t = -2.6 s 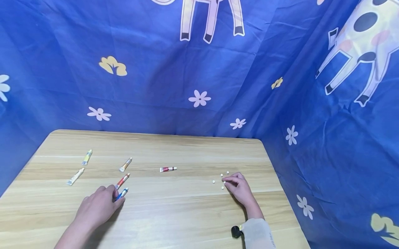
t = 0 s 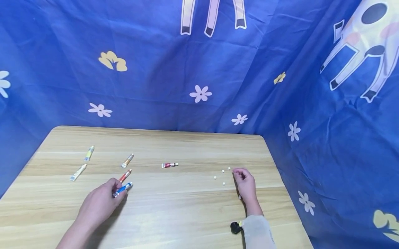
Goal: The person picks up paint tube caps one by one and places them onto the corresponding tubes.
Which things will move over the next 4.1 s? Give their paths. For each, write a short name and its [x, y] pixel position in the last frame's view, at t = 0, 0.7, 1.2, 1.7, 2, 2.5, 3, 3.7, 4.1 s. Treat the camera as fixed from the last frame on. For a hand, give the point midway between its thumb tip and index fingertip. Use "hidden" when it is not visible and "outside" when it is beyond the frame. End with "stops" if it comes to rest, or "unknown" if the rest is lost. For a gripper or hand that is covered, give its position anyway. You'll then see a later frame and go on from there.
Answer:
blue paint tube: [123, 190] [121, 191] [121, 190] [121, 190] [121, 190] [119, 191] [121, 191] [132, 191] [137, 190]
left hand: [112, 192] [110, 193] [110, 193] [111, 193] [110, 193] [109, 192] [113, 192] [123, 191] [127, 192]
right hand: [224, 172] [220, 169] [219, 168] [218, 168] [218, 168] [220, 167] [222, 167] [217, 169] [211, 171]

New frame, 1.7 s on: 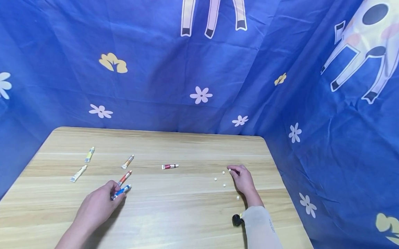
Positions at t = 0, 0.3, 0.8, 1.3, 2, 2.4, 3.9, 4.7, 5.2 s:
blue paint tube: [122, 192] [121, 192] [120, 192] [121, 192] [132, 192] [137, 191] [158, 196] [164, 199] [166, 200]
small white tube cap: [229, 170] [230, 170] [231, 170] [233, 169] [229, 171] [224, 173] [190, 192] [179, 196] [176, 199]
left hand: [111, 195] [110, 195] [110, 193] [113, 194] [123, 193] [127, 193] [145, 200] [152, 203] [153, 204]
right hand: [219, 170] [219, 170] [220, 169] [222, 168] [218, 170] [212, 173] [178, 193] [168, 198] [164, 200]

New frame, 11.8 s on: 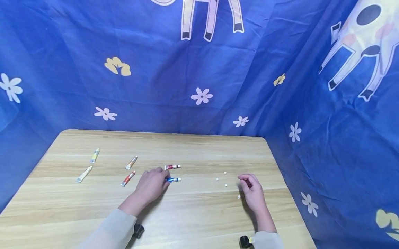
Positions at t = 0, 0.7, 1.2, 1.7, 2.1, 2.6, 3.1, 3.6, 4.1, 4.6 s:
orange-red paint tube: [128, 178] [128, 178] [128, 178] [128, 178] [128, 178] [129, 177] [129, 177] [129, 177] [127, 179] [132, 188]
small white tube cap: [239, 196] [239, 196] [239, 196] [239, 195] [239, 195] [238, 195] [240, 193] [246, 189] [250, 188] [255, 185]
left hand: [158, 183] [158, 179] [151, 180] [129, 175] [124, 177] [117, 179] [113, 179] [113, 181] [112, 182] [117, 190]
right hand: [230, 180] [232, 192] [229, 194] [228, 196] [228, 196] [228, 197] [230, 194] [235, 190] [239, 189] [244, 185]

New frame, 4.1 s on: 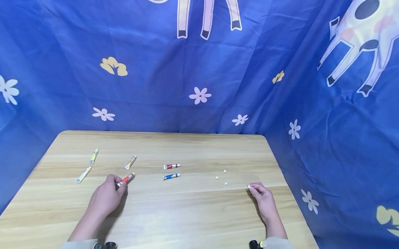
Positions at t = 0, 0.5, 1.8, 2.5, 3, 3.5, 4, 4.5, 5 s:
orange-red paint tube: [126, 180] [131, 188] [149, 190] [169, 199] [175, 201] [174, 203] stops
small white tube cap: [249, 186] [254, 183] [229, 178] [195, 192] [188, 198] [185, 201] stops
left hand: [110, 183] [116, 191] [135, 193] [156, 202] [161, 205] [161, 207] stops
right hand: [239, 187] [243, 184] [217, 179] [184, 193] [176, 200] [173, 202] [172, 204] [175, 201] [172, 205]

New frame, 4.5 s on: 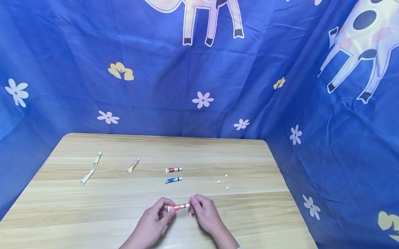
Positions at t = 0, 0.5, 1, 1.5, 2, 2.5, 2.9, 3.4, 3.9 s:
right hand: [178, 204] [175, 207] [174, 208] [175, 210] [175, 212] [174, 213] [174, 212] [176, 209] [179, 207]

